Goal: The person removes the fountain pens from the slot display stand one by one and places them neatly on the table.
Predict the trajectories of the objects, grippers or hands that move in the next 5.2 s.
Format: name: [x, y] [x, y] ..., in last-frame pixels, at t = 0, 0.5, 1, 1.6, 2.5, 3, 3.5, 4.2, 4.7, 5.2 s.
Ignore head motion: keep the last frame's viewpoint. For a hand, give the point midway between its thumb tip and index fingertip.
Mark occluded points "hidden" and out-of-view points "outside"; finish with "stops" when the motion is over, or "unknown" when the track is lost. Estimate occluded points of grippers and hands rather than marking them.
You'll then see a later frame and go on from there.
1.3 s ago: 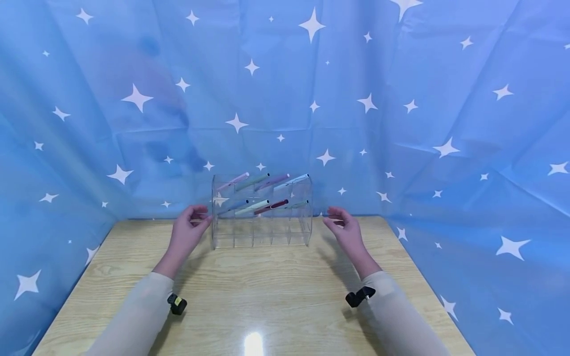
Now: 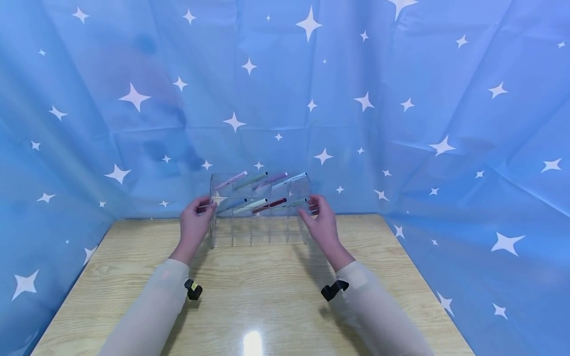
gray-teal fountain pen: [289, 205] [289, 205] [288, 204] [285, 205] [302, 192] [303, 197] [299, 206] [275, 229] [256, 242] [241, 259]
right hand: [311, 203] [304, 201] [298, 200] [295, 199] [310, 190] [311, 190] [303, 200] [280, 221] [261, 233] [247, 244]

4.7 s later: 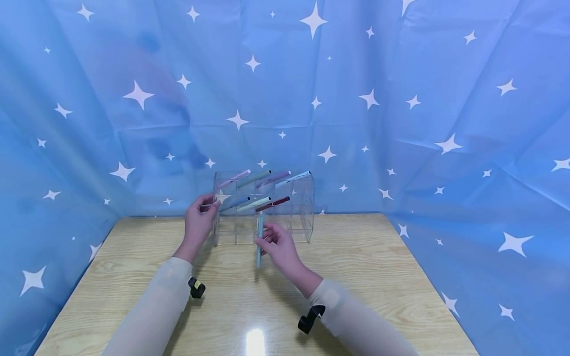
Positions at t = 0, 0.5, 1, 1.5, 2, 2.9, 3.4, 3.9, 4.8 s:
gray-teal fountain pen: [259, 240] [244, 257] [234, 265] [230, 266] [229, 266] [224, 266] stops
right hand: [264, 232] [250, 242] [238, 252] [235, 254] [234, 254] [235, 253] [245, 241] [282, 213] [287, 201]

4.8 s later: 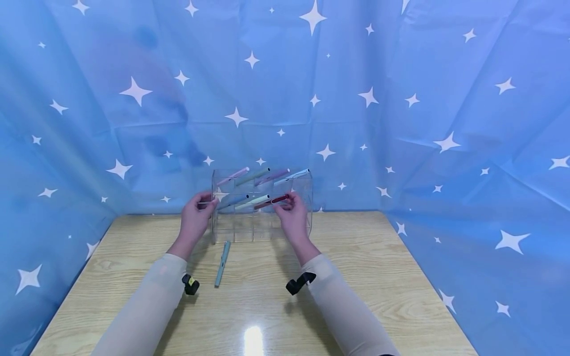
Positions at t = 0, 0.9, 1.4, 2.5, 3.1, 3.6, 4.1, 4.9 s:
dark red fountain pen: [272, 202] [271, 201] [278, 194] [287, 201] [274, 217] [265, 228] [259, 238] [242, 253]
right hand: [285, 199] [276, 200] [283, 194] [292, 195] [281, 208] [272, 220] [263, 232] [247, 246]

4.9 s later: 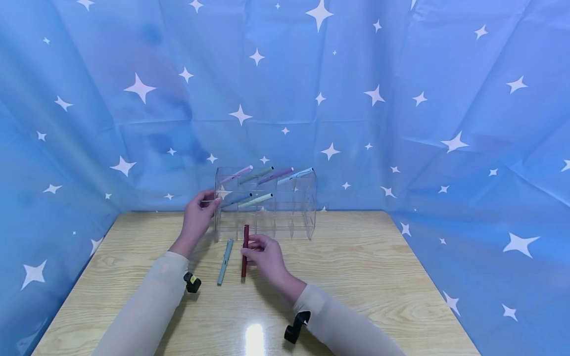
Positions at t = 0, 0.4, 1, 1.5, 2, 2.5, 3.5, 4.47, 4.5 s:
dark red fountain pen: [245, 251] [239, 258] [235, 261] stops
right hand: [250, 245] [243, 252] [238, 256] [239, 255] [239, 255] [240, 251] [278, 207] [262, 197] [261, 197]

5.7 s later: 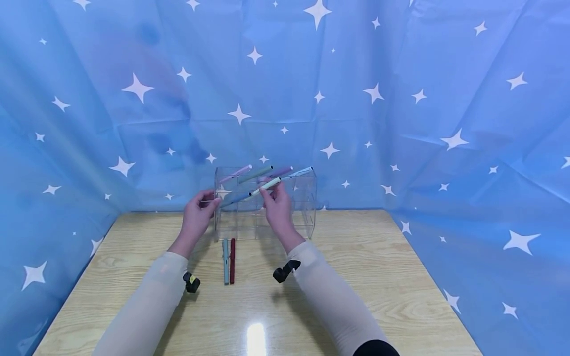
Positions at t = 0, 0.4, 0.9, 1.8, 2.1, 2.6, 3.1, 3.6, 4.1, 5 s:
pale mint fountain pen: [264, 188] [275, 186] [267, 201] [250, 240] [244, 251] [241, 257] [241, 259] stops
right hand: [270, 185] [284, 180] [272, 197] [256, 235] [251, 245] [247, 251] [246, 253] [245, 254] [246, 256] [250, 241]

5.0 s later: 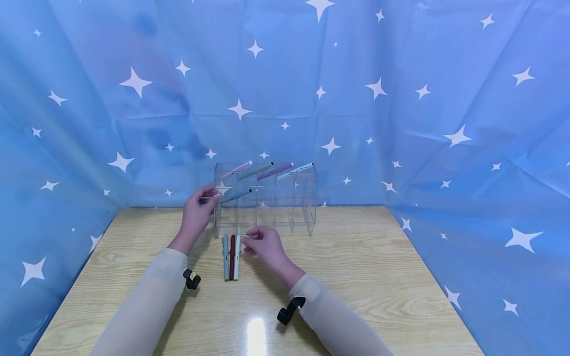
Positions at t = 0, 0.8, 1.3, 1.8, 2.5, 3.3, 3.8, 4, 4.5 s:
blue fountain pen: [236, 197] [236, 197] [236, 197] [236, 197] [234, 197] [247, 187] [256, 185] [255, 188] [255, 198]
right hand: [250, 237] [264, 207] [252, 194] [245, 194] [239, 194] [251, 184] [262, 180] [261, 181] [261, 192]

